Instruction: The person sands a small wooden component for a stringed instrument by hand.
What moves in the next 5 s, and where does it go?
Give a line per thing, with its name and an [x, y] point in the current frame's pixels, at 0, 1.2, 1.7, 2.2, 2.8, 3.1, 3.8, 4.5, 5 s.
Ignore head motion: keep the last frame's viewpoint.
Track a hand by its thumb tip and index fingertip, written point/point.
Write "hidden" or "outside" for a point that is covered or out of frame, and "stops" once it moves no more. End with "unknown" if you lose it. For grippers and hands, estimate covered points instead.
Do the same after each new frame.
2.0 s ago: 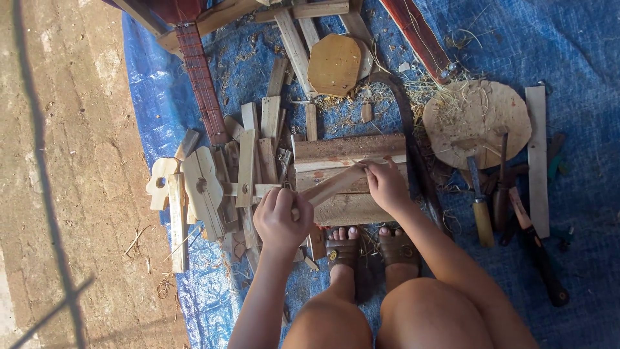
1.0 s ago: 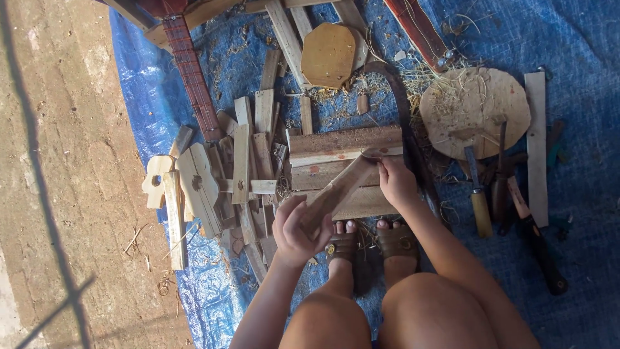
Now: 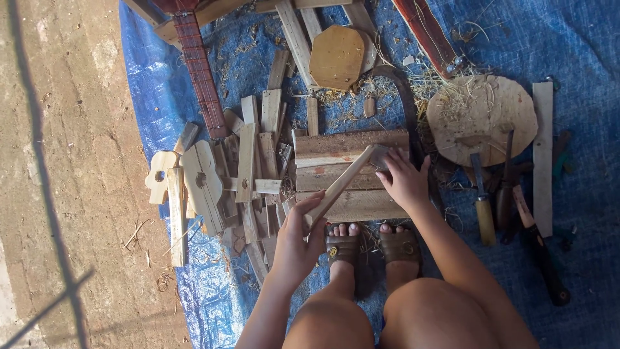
pale wooden slat: [339, 186] [350, 189] [353, 191] [352, 190] [346, 195] [342, 173] [338, 177] [340, 181] [340, 182]
small reddish-brown sandpaper piece: [381, 158] [339, 187] [352, 185] [349, 182] [383, 157] [354, 189] [341, 169] [351, 162] [352, 163]
left hand: [324, 221]/[319, 203] [338, 225]/[327, 211] [339, 230]/[330, 217] [338, 228]/[324, 220] [336, 226]/[320, 218] [335, 219]/[328, 210] [329, 208]/[312, 205] [333, 205]/[312, 204] [337, 208]/[315, 208]
right hand: [378, 172]/[382, 156] [349, 194]/[347, 192] [360, 190]/[351, 190] [352, 188]/[348, 189] [388, 164]/[386, 163] [347, 198]/[350, 200] [346, 182]/[343, 181] [355, 167]/[355, 168] [355, 173]/[355, 176]

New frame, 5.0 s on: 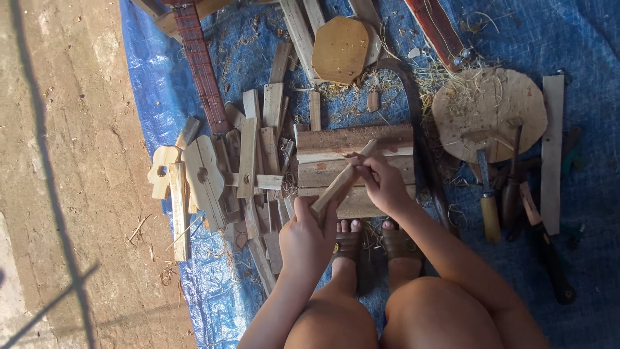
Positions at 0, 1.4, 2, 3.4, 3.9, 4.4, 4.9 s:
pale wooden slat: [342, 179] [346, 185] [347, 184] [354, 194] [344, 200] stops
small reddish-brown sandpaper piece: [355, 159] [362, 154] [347, 178] [380, 162] [380, 159] [366, 165] [370, 160]
left hand: [339, 206]/[316, 206] [342, 212]/[324, 209] [343, 210]/[323, 210] [328, 235]/[334, 221] [341, 231]/[308, 203] [339, 233]/[319, 208] [341, 234]/[320, 206]
right hand: [358, 169]/[357, 172] [365, 156]/[367, 158] [354, 183]/[344, 179] [386, 168]/[383, 173] [384, 167]/[385, 168] [372, 170]/[374, 166] [378, 165]/[380, 165]

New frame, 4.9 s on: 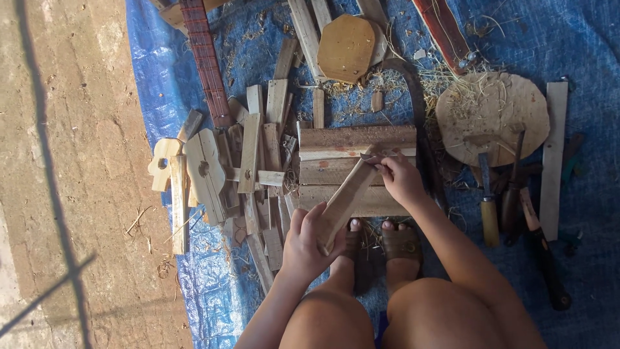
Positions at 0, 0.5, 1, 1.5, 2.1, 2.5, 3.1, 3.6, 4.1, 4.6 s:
pale wooden slat: [347, 197] [346, 190] [314, 177] [290, 154] [285, 155] stops
small reddish-brown sandpaper piece: [372, 160] [416, 164] [388, 193] [392, 186] [390, 187] [388, 188] [384, 189] [385, 187] [380, 191] [379, 189]
wooden slat with brown bark patches: [245, 185] [245, 185] [245, 185] [245, 185] [245, 185] [245, 185] [244, 189] [224, 198] [223, 186] [313, 188]
left hand: [342, 231]/[323, 203] [335, 226]/[315, 206] [268, 216]/[279, 217] [274, 184]/[286, 183] [253, 217]/[256, 223] [254, 233]/[247, 229] [268, 229]/[257, 230] [229, 232]/[225, 252] [183, 236]/[210, 253] [260, 205]/[257, 201]
right hand: [380, 166]/[382, 166] [413, 164]/[416, 165] [388, 203]/[388, 199] [394, 195]/[398, 193] [392, 196]/[396, 194] [390, 198]/[394, 196] [388, 198]/[389, 197] [387, 199]/[389, 195] [380, 197]/[385, 199] [376, 195]/[384, 201]

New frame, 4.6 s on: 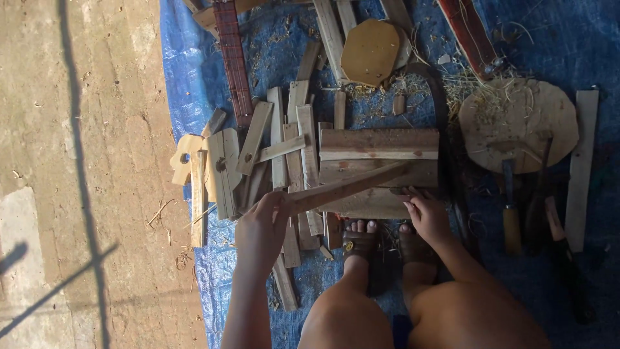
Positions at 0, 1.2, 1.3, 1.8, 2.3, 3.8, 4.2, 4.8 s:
small reddish-brown sandpaper piece: [403, 194] [390, 178] [390, 176] [398, 167] [393, 168] [393, 168] [381, 179] [381, 177]
wooden slat with brown bark patches: [341, 188] [365, 193] [364, 192] [370, 188] [371, 190] [367, 191] [368, 193] [373, 198]
left hand: [289, 202]/[285, 198] [338, 193]/[338, 200] [336, 193]/[337, 199] [345, 193]/[337, 187] [354, 199]/[344, 190] [345, 204]/[335, 198] [348, 207]/[339, 201] [364, 218]/[349, 209]
right hand: [400, 199]/[408, 206] [395, 185]/[393, 179] [396, 183]/[393, 176] [399, 176]/[405, 167] [403, 173]/[400, 169] [401, 175]/[401, 169] [386, 185]/[381, 182] [390, 182]/[386, 181]

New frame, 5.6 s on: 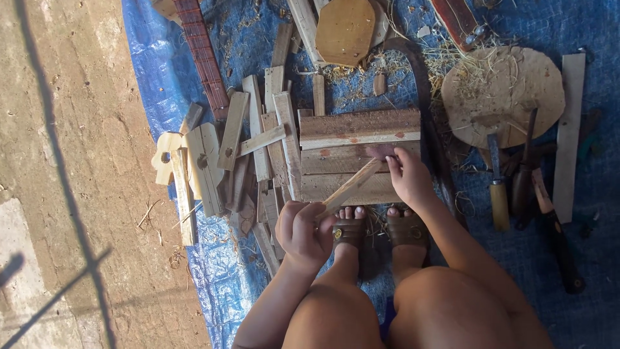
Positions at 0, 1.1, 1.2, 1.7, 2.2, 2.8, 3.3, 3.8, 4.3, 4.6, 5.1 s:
small reddish-brown sandpaper piece: [381, 152] [400, 150] [398, 150] [388, 155] [381, 161] [385, 158] [385, 160] [395, 149] [402, 141] [391, 147] [387, 152]
wooden slat with brown bark patches: [348, 190] [358, 200] [357, 198] [352, 203] [354, 205] [352, 209] [323, 194] [334, 205] stops
left hand: [335, 223]/[323, 207] [371, 255]/[349, 239] [364, 249]/[348, 232] [354, 245]/[340, 245] [352, 252]/[346, 253] [346, 255]/[344, 254] [291, 211]/[263, 182] [308, 246]/[308, 213] [311, 255]/[315, 219] stops
right hand: [389, 159]/[394, 152] [399, 157]/[405, 164] [397, 159]/[402, 163] [395, 162]/[399, 166] [391, 170]/[390, 167] [391, 164]/[395, 169] [392, 166]/[388, 159] [399, 156]/[407, 166] [407, 150]/[409, 131] [393, 161]/[387, 153] [390, 158]/[390, 163]

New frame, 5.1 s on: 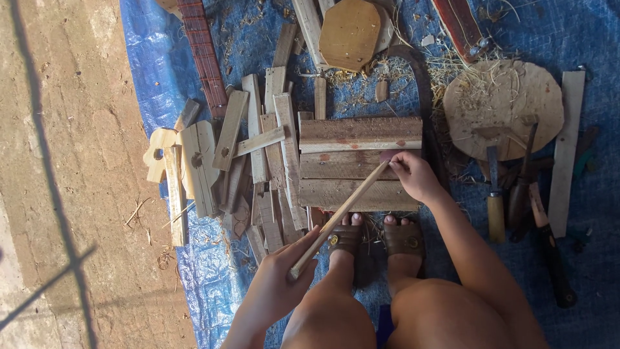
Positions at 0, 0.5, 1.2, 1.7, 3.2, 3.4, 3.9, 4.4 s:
small reddish-brown sandpaper piece: [388, 157] [404, 150] [387, 157] [379, 154] [372, 171] [386, 156] [392, 156] [394, 164]
left hand: [310, 263]/[321, 228] [312, 259]/[319, 225] [316, 254]/[316, 218] [320, 249]/[315, 215] [328, 251]/[329, 216] [330, 257]/[333, 220] [330, 259]/[336, 224] [306, 236]/[296, 227]
right hand: [391, 163]/[391, 168] [412, 154]/[411, 147] [387, 163]/[401, 135] [382, 162]/[384, 141] [378, 179]/[369, 174] [391, 166]/[391, 170] [395, 166]/[401, 173] [397, 174]/[391, 166]

